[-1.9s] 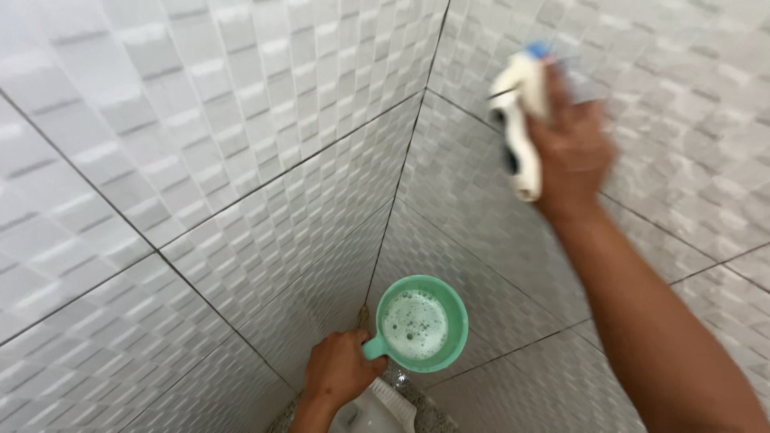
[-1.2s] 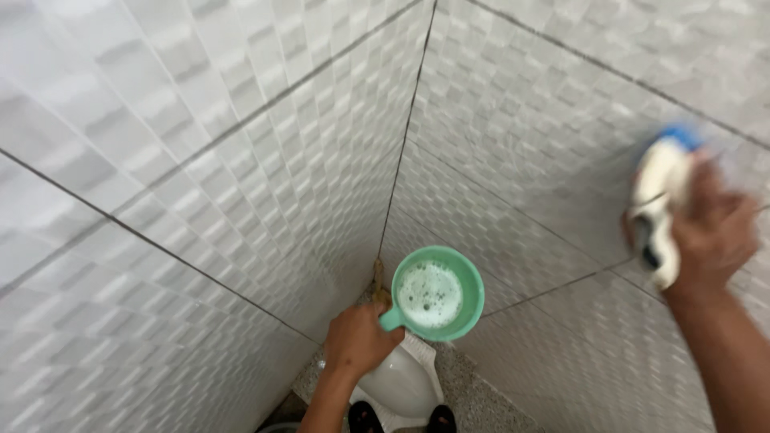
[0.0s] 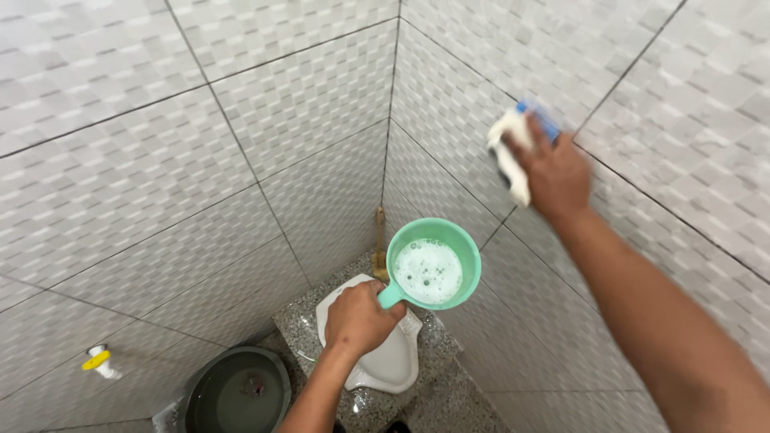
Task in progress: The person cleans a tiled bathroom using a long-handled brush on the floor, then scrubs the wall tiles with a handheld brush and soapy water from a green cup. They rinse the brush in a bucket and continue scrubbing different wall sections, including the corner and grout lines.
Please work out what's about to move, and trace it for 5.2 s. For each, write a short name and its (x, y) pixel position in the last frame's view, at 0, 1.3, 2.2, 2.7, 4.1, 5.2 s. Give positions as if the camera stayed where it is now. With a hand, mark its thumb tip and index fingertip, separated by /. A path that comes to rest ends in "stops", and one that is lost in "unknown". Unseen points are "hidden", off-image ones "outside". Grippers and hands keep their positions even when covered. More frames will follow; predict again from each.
green plastic cup with handle: (433, 263) (426, 270) (467, 231) (473, 233) (459, 219) (432, 207)
white scrub brush with blue bristles: (519, 150) (495, 282) (525, 182) (563, 92) (569, 109) (475, 45)
left hand: (405, 308)/(384, 292) (395, 308)/(384, 294) (439, 263)/(424, 261) (442, 264)/(426, 256) (434, 252)/(419, 244) (403, 245)/(391, 243)
right hand: (531, 156)/(506, 133) (484, 296)/(493, 264) (531, 186)/(511, 169) (568, 100)/(559, 84) (573, 113)/(555, 93) (476, 46)/(470, 26)

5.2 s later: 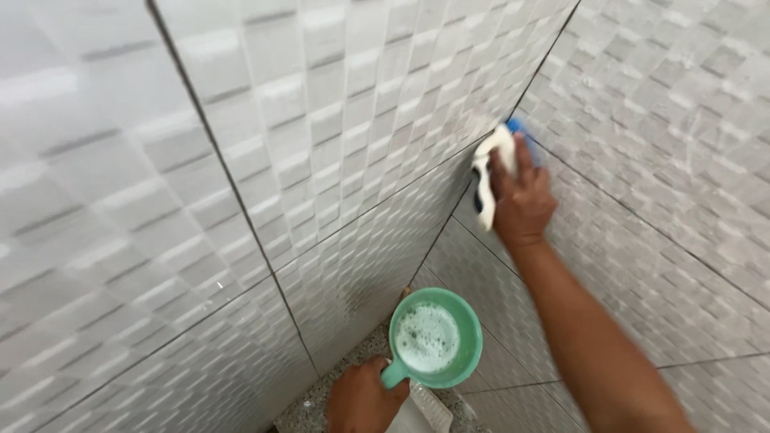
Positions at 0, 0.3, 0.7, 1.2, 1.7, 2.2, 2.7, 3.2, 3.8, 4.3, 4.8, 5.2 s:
green plastic cup with handle: (436, 337) (426, 348) (423, 342) (422, 358) (438, 347) (439, 354) (452, 358) (451, 372) (498, 368) (507, 380) (499, 386) (507, 374)
white scrub brush with blue bristles: (496, 168) (466, 233) (515, 161) (498, 208) (502, 264) (516, 211) (580, 257) (498, 292) (544, 264) (677, 301) (567, 354) (669, 275)
left hand: (403, 388)/(387, 377) (398, 397)/(384, 382) (397, 394)/(385, 376) (397, 409)/(379, 387) (408, 392)/(394, 386) (411, 400)/(395, 390) (421, 401)/(403, 388) (419, 414)/(403, 404) (462, 408)/(443, 396) (470, 416)/(452, 406) (465, 421)/(447, 403) (470, 411)/(453, 395)
right hand: (497, 168)/(494, 150) (468, 231)/(464, 214) (508, 159)/(529, 135) (494, 203)/(499, 185) (508, 271)/(490, 249) (525, 217)/(513, 197) (575, 254)/(590, 228) (504, 302)/(492, 279) (538, 277)/(547, 254) (656, 305)/(672, 282) (567, 359)/(557, 338) (662, 270)/(669, 257)

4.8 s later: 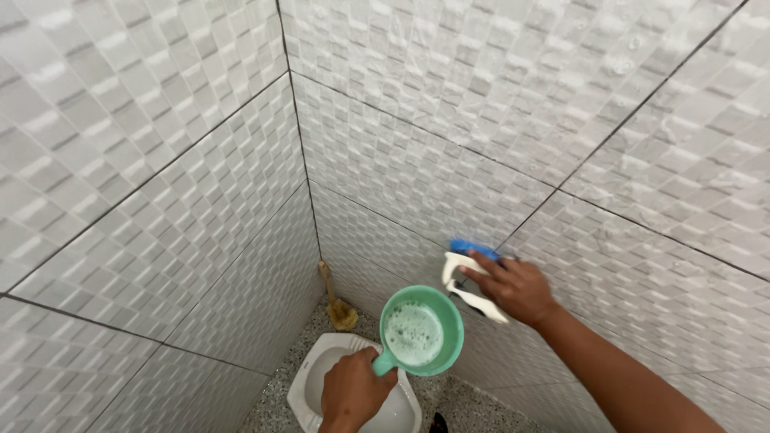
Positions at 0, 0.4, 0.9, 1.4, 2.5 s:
green plastic cup with handle: (421, 331) (424, 317) (378, 344) (366, 334) (353, 323)
white scrub brush with blue bristles: (472, 277) (508, 175) (414, 265) (360, 163) (378, 198)
left hand: (397, 376)/(381, 367) (398, 365)/(383, 357) (356, 396)/(341, 393) (346, 392)/(332, 391) (334, 379)/(326, 372)
right hand: (474, 281)/(459, 267) (504, 172)/(499, 159) (419, 264)/(398, 252) (368, 167)/(356, 145) (377, 230)/(368, 193)

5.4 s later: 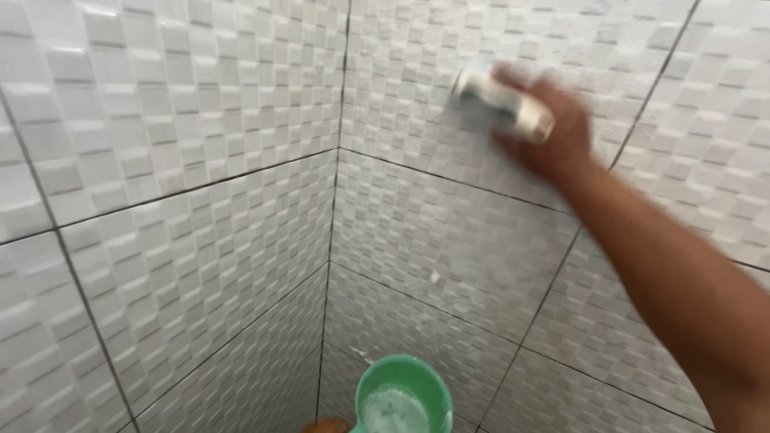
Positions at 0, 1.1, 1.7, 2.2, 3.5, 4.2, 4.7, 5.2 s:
green plastic cup with handle: (403, 398) (381, 242) (371, 277) (343, 324) (384, 322) (433, 335) (434, 338) (442, 363)
white scrub brush with blue bristles: (499, 103) (389, 121) (373, 67) (356, 229) (413, 259) (477, 271) (519, 204) (451, 310)
left hand: outside/(347, 432) (348, 273)/(323, 273) (329, 311)/(310, 312) (296, 370)/(278, 366) (332, 357)/(312, 352) (381, 367)/(365, 361) (393, 367)/(378, 362) (409, 400)/(396, 390)
right hand: (496, 110)/(501, 73) (401, 142)/(392, 104) (381, 91)/(375, 54) (364, 243)/(352, 217) (417, 275)/(395, 255) (478, 289)/(465, 268) (514, 218)/(511, 197) (459, 312)/(438, 302)

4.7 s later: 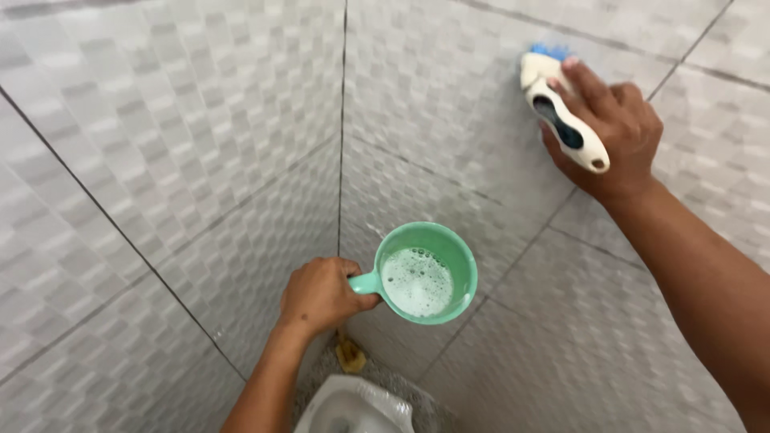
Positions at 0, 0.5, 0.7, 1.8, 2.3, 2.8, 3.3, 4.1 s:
green plastic cup with handle: (425, 272) (432, 294) (436, 301) (464, 314) (511, 285) (455, 291) (427, 202) (410, 184)
white scrub brush with blue bristles: (559, 106) (449, 228) (461, 170) (542, 274) (697, 96) (522, 181) (487, 12) outside
left hand: (375, 304)/(360, 295) (393, 332)/(380, 319) (401, 343)/(386, 329) (436, 356)/(421, 350) (462, 325)/(444, 314) (413, 324)/(398, 314) (382, 249)/(362, 243) (373, 236)/(351, 236)
right hand: (548, 126)/(551, 95) (458, 231)/(435, 220) (473, 180)/(450, 168) (557, 270)/(529, 262) (677, 124)/(696, 88) (514, 194)/(501, 164) (473, 42)/outside outside

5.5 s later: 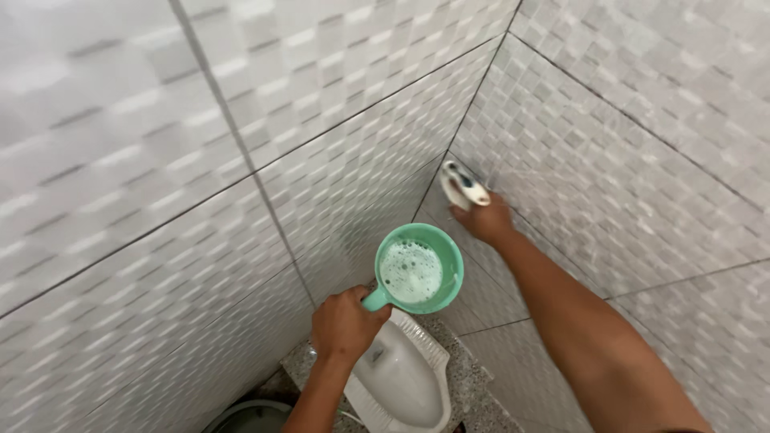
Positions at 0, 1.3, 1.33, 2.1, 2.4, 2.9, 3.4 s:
green plastic cup with handle: (419, 268) outside outside outside outside outside outside
white scrub brush with blue bristles: (463, 186) outside outside outside outside outside hidden
green and white toothbrush: (348, 416) (348, 416) (348, 416) (348, 416) (313, 413) (321, 416) outside
left hand: (391, 312)/(371, 306) outside outside outside outside outside outside
right hand: (450, 210)/(463, 185) outside outside outside outside outside/(306, 432) outside

